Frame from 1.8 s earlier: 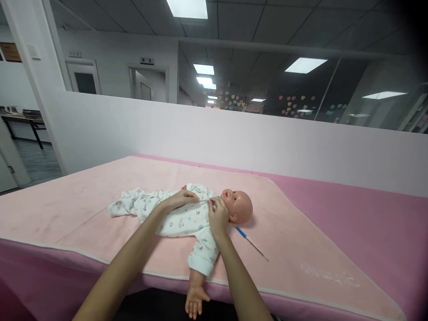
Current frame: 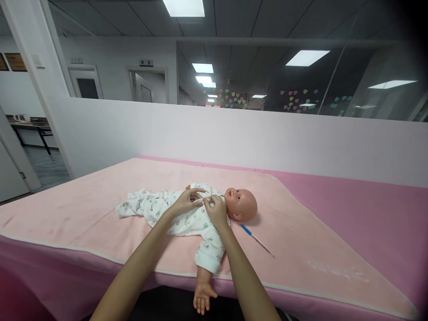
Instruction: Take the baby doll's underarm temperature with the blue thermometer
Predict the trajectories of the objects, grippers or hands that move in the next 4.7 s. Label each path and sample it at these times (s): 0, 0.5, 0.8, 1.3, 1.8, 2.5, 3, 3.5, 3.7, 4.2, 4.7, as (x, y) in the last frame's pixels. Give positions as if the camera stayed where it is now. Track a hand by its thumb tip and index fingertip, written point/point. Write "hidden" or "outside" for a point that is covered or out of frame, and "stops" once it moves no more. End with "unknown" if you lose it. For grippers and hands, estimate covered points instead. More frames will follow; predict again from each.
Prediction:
left hand: (204, 203)/(206, 193) (203, 204)/(204, 197) (203, 203)/(205, 196) (203, 201)/(205, 194) (200, 203)/(205, 195) (198, 203)/(205, 198) (198, 201)/(201, 201) (199, 201)/(202, 202) stops

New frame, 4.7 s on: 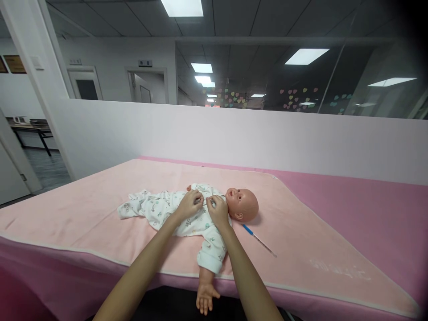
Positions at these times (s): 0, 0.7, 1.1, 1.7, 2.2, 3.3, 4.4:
left hand: (202, 202)/(202, 205) (187, 207)/(193, 203) (189, 207)/(192, 202) (189, 207)/(189, 203) (190, 204)/(190, 204) (188, 200)/(193, 202) (186, 206)/(192, 200)

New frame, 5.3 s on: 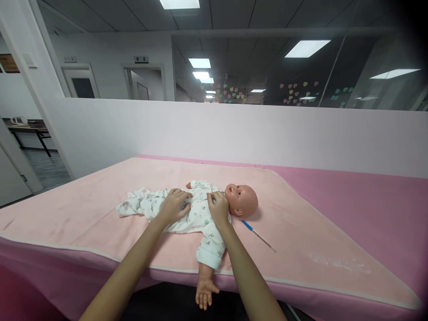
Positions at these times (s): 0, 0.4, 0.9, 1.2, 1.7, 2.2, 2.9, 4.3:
left hand: (188, 204)/(192, 200) (188, 203)/(193, 194) (188, 201)/(190, 192) (190, 203)/(189, 194) (182, 205)/(190, 193) (184, 207)/(191, 197) (184, 206)/(190, 199) (179, 206)/(185, 201)

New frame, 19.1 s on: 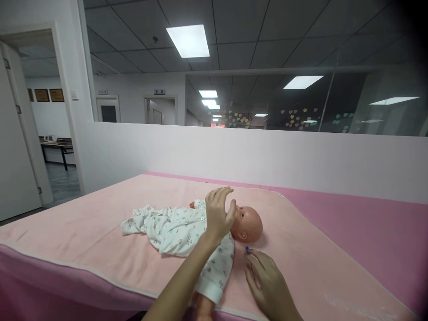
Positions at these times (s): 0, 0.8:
left hand: (232, 203)/(233, 193) (214, 219)/(215, 220)
right hand: (249, 270)/(243, 255) (218, 218)/(213, 214)

